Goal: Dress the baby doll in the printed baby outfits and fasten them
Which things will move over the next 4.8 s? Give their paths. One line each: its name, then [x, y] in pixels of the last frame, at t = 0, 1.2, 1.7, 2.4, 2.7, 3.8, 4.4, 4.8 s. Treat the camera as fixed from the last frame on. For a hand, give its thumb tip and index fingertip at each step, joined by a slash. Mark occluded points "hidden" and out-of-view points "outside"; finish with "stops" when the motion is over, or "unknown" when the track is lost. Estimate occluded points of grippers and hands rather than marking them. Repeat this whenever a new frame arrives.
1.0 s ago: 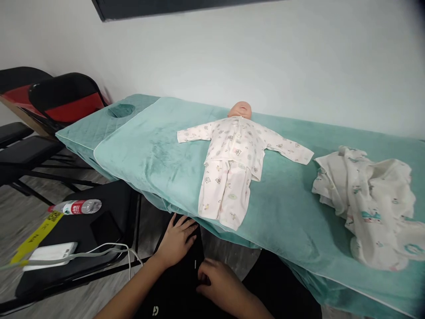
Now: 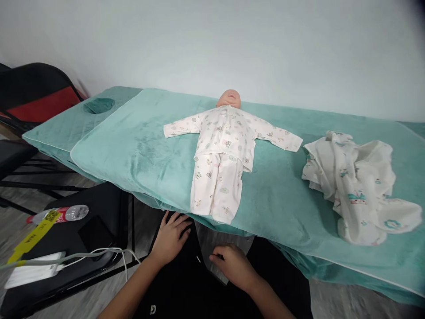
right hand: [212, 254]/[213, 263] [271, 279]/[262, 262] [259, 296]/[253, 283] [273, 317]/[268, 308] [275, 269]/[275, 273] outside [283, 284]/[298, 311] [278, 309]/outside

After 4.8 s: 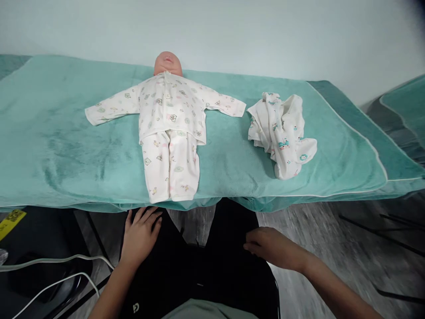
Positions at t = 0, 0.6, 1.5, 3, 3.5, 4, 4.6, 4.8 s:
left hand: [160, 220]/[162, 213] [159, 219]/[161, 214] [160, 219]/[162, 213] [120, 227]/[125, 222] [167, 258]/[173, 237] [111, 241]/[116, 240] [134, 267]/[135, 272] [128, 264]/[128, 274]
right hand: [244, 245]/[255, 255] [249, 234]/[250, 241] [241, 223]/[241, 228] [149, 243]/[148, 233] [189, 222]/[185, 213] [156, 255]/[153, 250] [151, 274]/[149, 277] [151, 261]/[151, 267]

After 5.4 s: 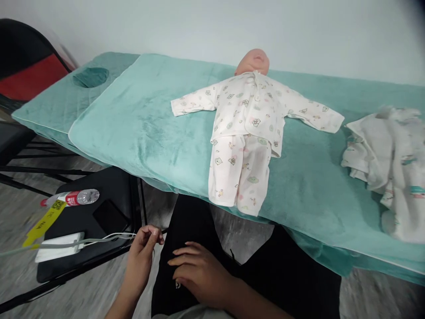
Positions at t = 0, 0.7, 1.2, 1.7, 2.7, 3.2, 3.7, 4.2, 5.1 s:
left hand: [158, 229]/[158, 237] [165, 225]/[165, 226] [180, 210]/[179, 209] [172, 202]/[173, 206] [185, 202]/[186, 206] [172, 212]/[172, 214] [186, 205]/[186, 211] [169, 202]/[169, 204] [175, 203]/[174, 205]
right hand: [178, 281]/[173, 284] [201, 219]/[202, 200] [206, 219]/[208, 206] [200, 214]/[201, 198] [202, 200]/[201, 200] [192, 210]/[193, 212] [192, 199]/[190, 203] [190, 220]/[189, 221] [192, 226]/[192, 225]

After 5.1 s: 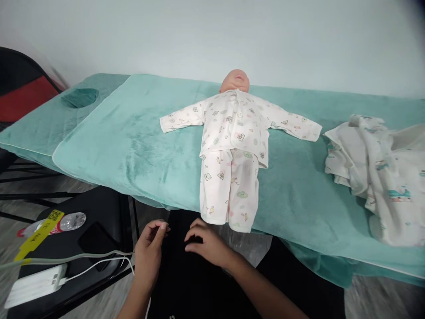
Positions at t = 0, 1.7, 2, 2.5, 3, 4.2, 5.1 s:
white baby outfit with teal prints: [379, 173] [379, 173] [394, 178] [390, 164] [338, 162] [329, 150] [329, 150]
right hand: [185, 247]/[185, 246] [325, 168]/[303, 178] [352, 159]/[382, 142] [424, 134]/outside [291, 155]/[283, 131] [257, 80]/[256, 93] [246, 91]/[250, 107]

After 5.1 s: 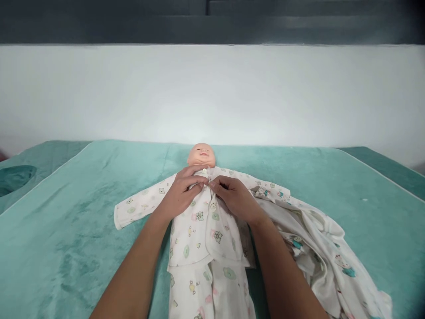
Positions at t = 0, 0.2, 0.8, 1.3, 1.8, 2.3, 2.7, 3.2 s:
left hand: [203, 181]/[211, 185] [204, 183]/[211, 184] [210, 190]/[209, 191] [213, 205]/[209, 208] [212, 208]/[214, 208] [211, 204]/[211, 207] stops
right hand: [211, 181]/[218, 194] [211, 180]/[217, 193] [215, 181]/[220, 188] [205, 217]/[220, 222] [221, 209]/[225, 218] [224, 209]/[223, 214] [221, 208]/[221, 214] [220, 197]/[220, 206]

